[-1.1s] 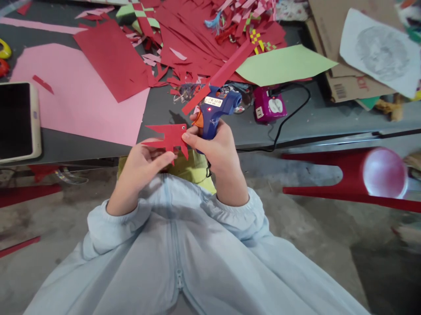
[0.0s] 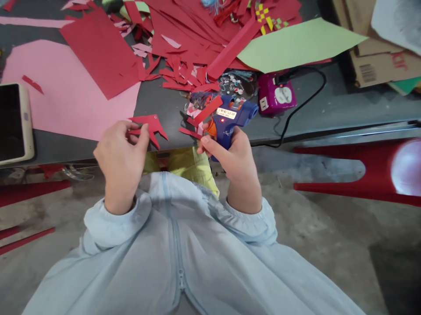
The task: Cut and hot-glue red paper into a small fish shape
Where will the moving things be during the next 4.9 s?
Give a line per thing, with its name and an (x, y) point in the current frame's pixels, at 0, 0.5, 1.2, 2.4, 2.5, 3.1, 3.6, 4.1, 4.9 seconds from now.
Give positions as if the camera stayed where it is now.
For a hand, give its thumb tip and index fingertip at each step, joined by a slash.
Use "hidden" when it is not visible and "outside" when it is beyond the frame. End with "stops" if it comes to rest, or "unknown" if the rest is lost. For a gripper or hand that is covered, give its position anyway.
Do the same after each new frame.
blue hot glue gun: (225, 118) (217, 137) (215, 143) (204, 143) (211, 139) (201, 146) (201, 147) (200, 145) (198, 142)
left hand: (146, 127)/(139, 132) (155, 140)/(158, 135) (162, 137)/(164, 136) (160, 129)/(161, 134) stops
right hand: (197, 137)/(204, 134) (199, 154)/(203, 155) (200, 160)/(203, 159) (192, 158)/(196, 166) (195, 155)/(195, 160) (190, 160)/(202, 176) (190, 160)/(201, 178) (188, 159)/(200, 177) (187, 157)/(199, 175)

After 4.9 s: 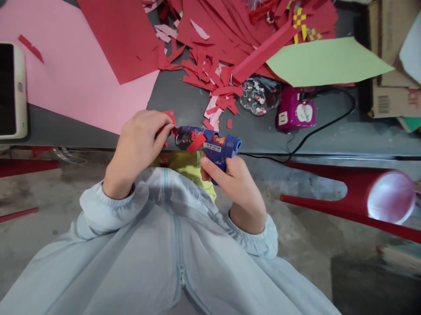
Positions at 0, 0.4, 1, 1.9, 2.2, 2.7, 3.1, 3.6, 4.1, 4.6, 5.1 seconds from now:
blue hot glue gun: (212, 146) (214, 151) (216, 151) (251, 152) (249, 152) (247, 152) (247, 151) (247, 151) (245, 152) stops
left hand: (172, 126)/(172, 131) (172, 126)/(173, 132) (173, 126)/(173, 132) (164, 136)/(175, 135) (167, 138)/(175, 135) (163, 141)/(174, 138) (153, 141)/(175, 133) (157, 142)/(174, 138) stops
right hand: (199, 161)/(207, 180) (200, 164)/(210, 184) (202, 165)/(212, 184) (231, 167)/(232, 180) (229, 166)/(233, 186) (228, 166)/(231, 183) (228, 166)/(230, 183) (228, 166)/(231, 183) (227, 166)/(229, 180) (225, 168)/(229, 185) (225, 168)/(227, 184)

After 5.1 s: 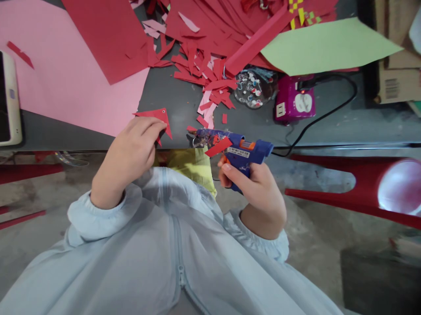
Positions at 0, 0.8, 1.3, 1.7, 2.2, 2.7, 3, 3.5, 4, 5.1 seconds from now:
blue hot glue gun: (237, 150) (240, 153) (237, 155) (233, 154) (203, 154) (194, 153) (194, 153) (195, 152) (192, 149) (198, 152)
left hand: (150, 141)/(168, 131) (139, 142)/(162, 133) (163, 148)/(158, 142) (160, 144)/(157, 143) (152, 129)/(153, 130) (150, 126)/(152, 129) (150, 126)/(152, 129) (149, 127)/(152, 129) (149, 124)/(152, 126) (149, 124)/(151, 125)
right hand: (220, 165)/(223, 182) (221, 168)/(224, 181) (218, 170)/(218, 178) (216, 170)/(218, 180) (191, 170)/(200, 179) (184, 168)/(195, 177) (185, 169)/(198, 180) (185, 169)/(199, 181) (182, 165)/(198, 176) (188, 169)/(201, 184)

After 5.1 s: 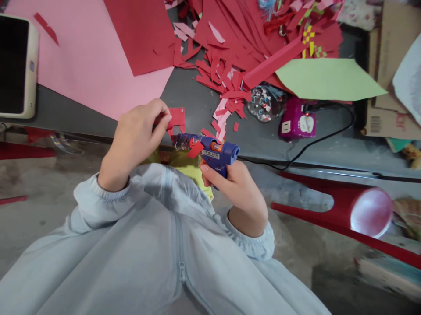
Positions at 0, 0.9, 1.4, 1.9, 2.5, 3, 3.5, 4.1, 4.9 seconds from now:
blue hot glue gun: (210, 152) (210, 153) (210, 150) (250, 148) (250, 148) (248, 148) (246, 149) (247, 150) (253, 154)
left hand: (168, 118)/(167, 120) (169, 122)/(168, 122) (167, 121)/(169, 123) (158, 126)/(169, 126) (162, 135)/(170, 139) (158, 137)/(167, 140) (161, 136)/(171, 136) (153, 141)/(172, 145) (162, 147)/(177, 146)
right hand: (200, 167)/(209, 184) (199, 167)/(209, 184) (199, 165)/(207, 181) (227, 161)/(221, 167) (228, 163)/(222, 168) (227, 162)/(222, 166) (224, 163)/(220, 169) (226, 164)/(222, 170) (229, 167)/(226, 173)

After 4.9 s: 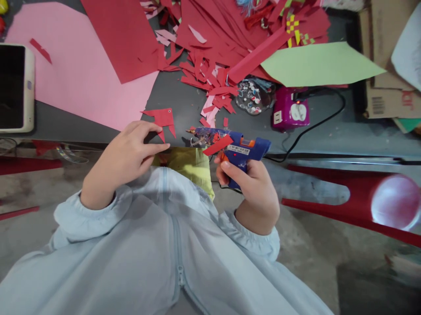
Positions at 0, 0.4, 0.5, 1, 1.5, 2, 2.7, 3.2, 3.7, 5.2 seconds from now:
red paper fish: (162, 118) (162, 118) (161, 117) (160, 115) (159, 115) (159, 116) (158, 112) (172, 124) (158, 122) (165, 128)
blue hot glue gun: (237, 148) (242, 147) (246, 147) (260, 137) (245, 115) (243, 106) (247, 113) stops
left hand: (152, 149)/(168, 147) (154, 146)/(166, 138) (155, 145)/(166, 137) (154, 137)/(164, 126) (150, 128)/(163, 118) (153, 118)/(160, 99) (153, 111)/(152, 110) (166, 126)/(163, 123) (154, 124)/(149, 122) (158, 130)/(158, 128)
right hand: (219, 163)/(217, 170) (224, 161)/(220, 165) (228, 159)/(226, 168) (248, 149)/(256, 131) (241, 125)/(261, 108) (237, 118)/(256, 102) (215, 132)/(203, 131) (175, 142)/(174, 146) (200, 133)/(196, 136) (183, 140)/(184, 145)

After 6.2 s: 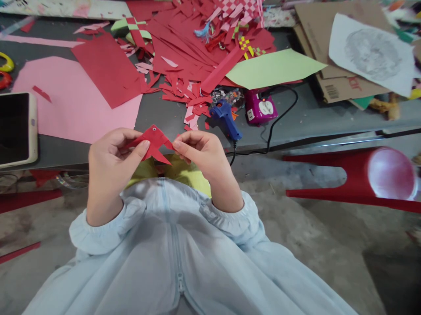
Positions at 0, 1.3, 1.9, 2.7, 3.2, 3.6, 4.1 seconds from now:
red paper fish: (154, 142) (142, 136) (140, 133) (147, 136) (138, 132) (163, 165) (165, 147)
left hand: (147, 144)/(145, 141) (143, 134)/(138, 135) (141, 131)/(135, 141) (147, 137)/(140, 149) (137, 134)/(134, 140) (146, 165)/(144, 169) (135, 139)/(141, 132)
right hand: (169, 143)/(173, 148) (175, 153)/(182, 162) (157, 160)/(162, 156) (159, 136)/(163, 141) (174, 151)/(177, 147) (189, 123)/(169, 155) (173, 138)/(175, 147)

